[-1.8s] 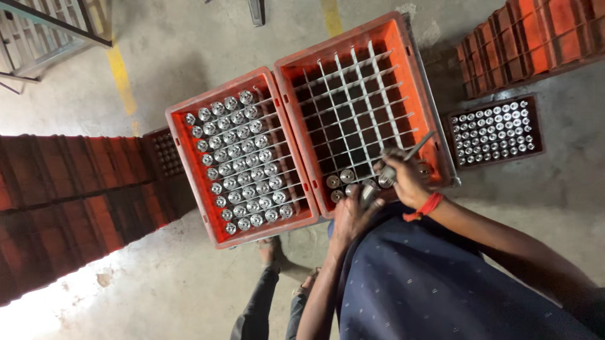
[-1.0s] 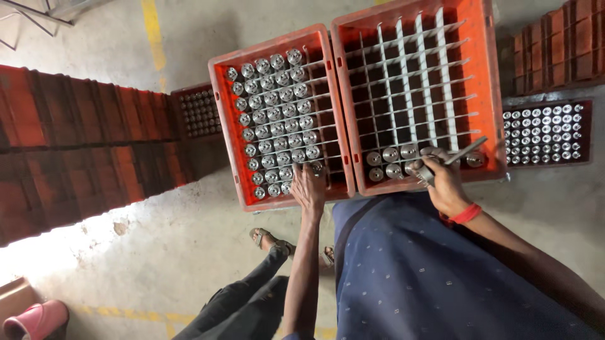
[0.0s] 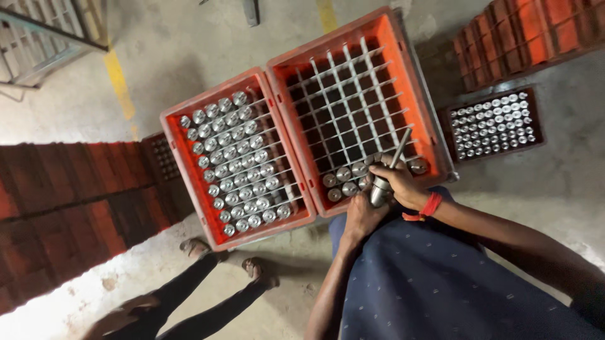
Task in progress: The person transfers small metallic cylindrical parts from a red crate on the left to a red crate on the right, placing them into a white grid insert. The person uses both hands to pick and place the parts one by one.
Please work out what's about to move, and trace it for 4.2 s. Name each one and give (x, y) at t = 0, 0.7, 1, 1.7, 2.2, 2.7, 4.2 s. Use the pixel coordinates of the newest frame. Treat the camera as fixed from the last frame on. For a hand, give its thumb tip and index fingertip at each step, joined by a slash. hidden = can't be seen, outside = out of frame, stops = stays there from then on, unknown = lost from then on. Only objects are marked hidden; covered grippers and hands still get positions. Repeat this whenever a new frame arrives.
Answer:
metal gauge tool with rod handle: (391, 165) (427, 172) (402, 168) (374, 172) (409, 173) (449, 156) (381, 179)
small metal cylinder: (378, 195) (375, 163) stops
small metal cylinder: (284, 212) (286, 210) (287, 210) (345, 201) (388, 196) (395, 161) hidden
small metal cylinder: (272, 183) (272, 183) (272, 183) (272, 183) (272, 183) (272, 183) (365, 199)
left hand: (392, 201)/(379, 185) (306, 204)/(301, 193) (297, 208)/(281, 203) (355, 204)/(348, 197) (397, 202)/(388, 189) (386, 186)/(397, 157) (374, 204)/(363, 183)
right hand: (373, 168)/(369, 166) (418, 159)/(415, 159) (387, 161)/(385, 160) (356, 170)/(355, 166) (388, 171)/(385, 168) (443, 143)/(442, 138) (361, 176)/(358, 174)

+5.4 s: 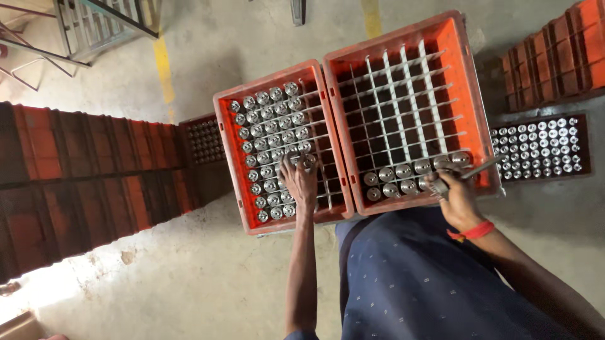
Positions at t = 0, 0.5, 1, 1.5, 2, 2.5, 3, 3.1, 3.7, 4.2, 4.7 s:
metal gauge tool with rod handle: (457, 178) (422, 178) (429, 178) (459, 167) (446, 180) (425, 179) (424, 175) (430, 168) (464, 177) (456, 187) (429, 169)
small metal cylinder: (308, 161) (336, 176) (415, 201) (363, 164) (368, 162) stops
small metal cylinder: (304, 147) (304, 147) (304, 147) (304, 147) (307, 146) (356, 175) (411, 199) (408, 198) (385, 158) stops
small metal cylinder: (302, 133) (302, 133) (302, 133) (302, 133) (302, 133) (302, 133) (302, 133) (302, 133) (302, 133) (293, 146) (390, 191)
left hand: (320, 163)/(305, 153) (352, 176)/(349, 181) (423, 213)/(414, 196) (363, 182)/(366, 161) (319, 147)/(302, 140) (367, 181)/(366, 181) (421, 211)/(410, 196) (423, 209)/(410, 196) (326, 157)/(326, 154) (308, 144)/(290, 136) (400, 198)/(395, 187)
right hand: (442, 172)/(441, 168) (405, 173)/(402, 168) (407, 179)/(402, 175) (442, 160)/(442, 157) (429, 174)/(429, 170) (405, 171)/(404, 167) (404, 176)/(399, 174) (413, 165)/(409, 161) (449, 168)/(447, 164) (437, 179)/(435, 175) (408, 164)/(407, 160)

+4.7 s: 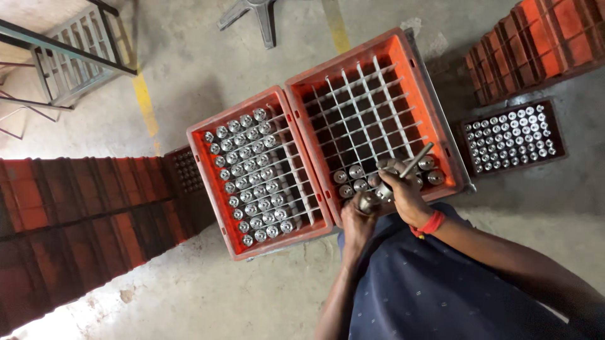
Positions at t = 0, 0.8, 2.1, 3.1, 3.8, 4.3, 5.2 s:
metal gauge tool with rod handle: (400, 176) (411, 174) (428, 191) (446, 152) (442, 184) (423, 186) (459, 148)
small metal cylinder: (367, 201) (398, 198) (371, 164) stops
small metal cylinder: (269, 141) (269, 141) (262, 162) (387, 163) (388, 158) stops
small metal cylinder: (265, 127) (265, 127) (265, 127) (265, 127) (266, 127) (295, 163) (405, 155)
left hand: (378, 206)/(372, 197) (412, 206)/(399, 191) (260, 177)/(257, 155) (388, 180)/(381, 157) (275, 124)/(257, 117) (314, 155)/(304, 155) (395, 178)/(399, 147)
right hand: (380, 173)/(379, 169) (393, 174)/(389, 171) (412, 185)/(411, 181) (430, 144)/(426, 140) (427, 177)/(429, 172) (407, 183)/(405, 177) (444, 139)/(442, 135)

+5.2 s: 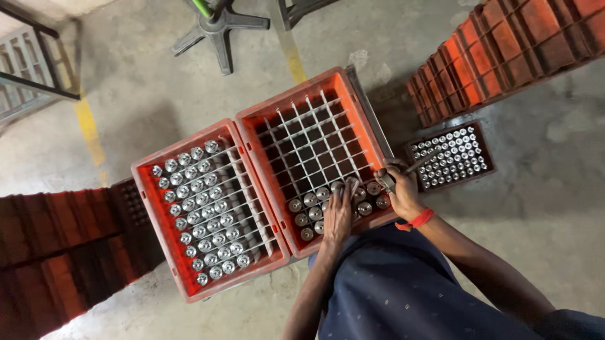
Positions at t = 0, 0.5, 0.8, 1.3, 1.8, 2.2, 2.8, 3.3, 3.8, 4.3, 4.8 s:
metal gauge tool with rod handle: (401, 174) (401, 205) (410, 222) (399, 222) (386, 212) (356, 201) (411, 171) (399, 199) (383, 210) (365, 210) (369, 197)
small metal cylinder: (212, 146) (212, 146) (216, 145) (214, 145) (236, 189) (342, 225) (366, 175) stops
small metal cylinder: (236, 247) (236, 247) (236, 247) (236, 247) (236, 247) (236, 247) (236, 247) (233, 253) (229, 258) (317, 240) (362, 220)
left hand: (347, 203)/(348, 175) (234, 160)/(222, 155) (226, 144)/(212, 141) (227, 141)/(208, 138) (253, 176)/(239, 173) (352, 232)/(344, 218) (364, 200)/(366, 173) (259, 246)/(246, 238) (242, 258)/(226, 254) (331, 236)/(324, 234) (371, 228)/(356, 216)
right hand: (387, 166)/(386, 162) (400, 193)/(398, 187) (399, 214)/(396, 209) (386, 214)/(382, 209) (373, 207)/(371, 202) (338, 201)/(336, 199) (396, 161)/(397, 158) (386, 194)/(380, 189) (381, 194)/(379, 198) (347, 207)/(346, 201) (352, 200)/(347, 196)

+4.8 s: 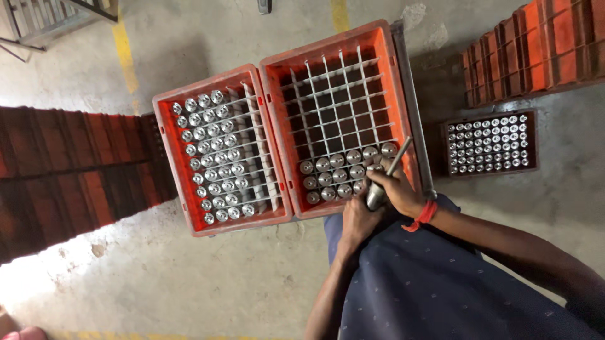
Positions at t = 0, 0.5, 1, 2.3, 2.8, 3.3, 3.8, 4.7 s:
metal gauge tool with rod handle: (389, 173) (413, 156) (387, 178) (399, 154) (406, 177) (387, 182) (358, 175) (403, 178)
small metal cylinder: (375, 195) (301, 151) stops
small metal cylinder: (248, 210) (248, 210) (255, 207) (334, 178) (319, 148) stops
small metal cylinder: (241, 183) (241, 183) (241, 183) (241, 183) (241, 183) (229, 200) (336, 197) (335, 144)
left hand: (384, 205)/(370, 190) (302, 166)/(306, 145) (272, 204)/(255, 203) (349, 182)/(333, 164) (278, 181)/(275, 173) (239, 201)/(224, 193) (345, 204)/(342, 191) (297, 171)/(296, 161)
right hand: (369, 173)/(365, 168) (398, 149)/(398, 144) (374, 171)/(374, 168) (388, 146)/(387, 140) (393, 166)/(391, 164) (372, 176)/(372, 173) (341, 171)/(341, 167) (395, 167)/(392, 164)

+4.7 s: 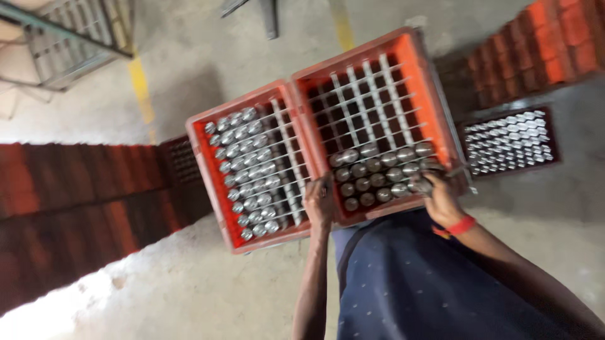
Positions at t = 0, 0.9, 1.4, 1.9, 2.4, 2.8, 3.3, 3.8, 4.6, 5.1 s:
metal gauge tool with rod handle: (435, 179) (392, 179) (419, 169) (446, 170) (428, 182) (400, 182) (413, 177) (456, 164) (429, 190) (398, 181)
small metal cylinder: (272, 181) (347, 200) (394, 198) (384, 144) stops
small metal cylinder: (268, 167) (268, 167) (268, 167) (268, 167) (261, 178) (326, 187) (401, 200) (399, 139) stops
small metal cylinder: (264, 154) (264, 154) (264, 154) (264, 154) (264, 154) (264, 154) (264, 154) (264, 154) (253, 171) (379, 204)
left hand: (328, 182)/(326, 171) (352, 201)/(346, 187) (410, 206)/(400, 191) (361, 164)/(365, 157) (277, 171)/(262, 167) (339, 187)/(337, 184) (411, 212)/(400, 200) (385, 156)/(392, 139) (260, 178)/(251, 166) (391, 212)/(384, 202)
right hand: (425, 170)/(422, 167) (375, 175)/(373, 172) (402, 164)/(402, 160) (435, 161)/(431, 157) (413, 176)/(413, 174) (384, 177)/(382, 172) (394, 177)/(390, 175) (443, 154)/(443, 149) (415, 184)/(412, 180) (380, 177)/(377, 174)

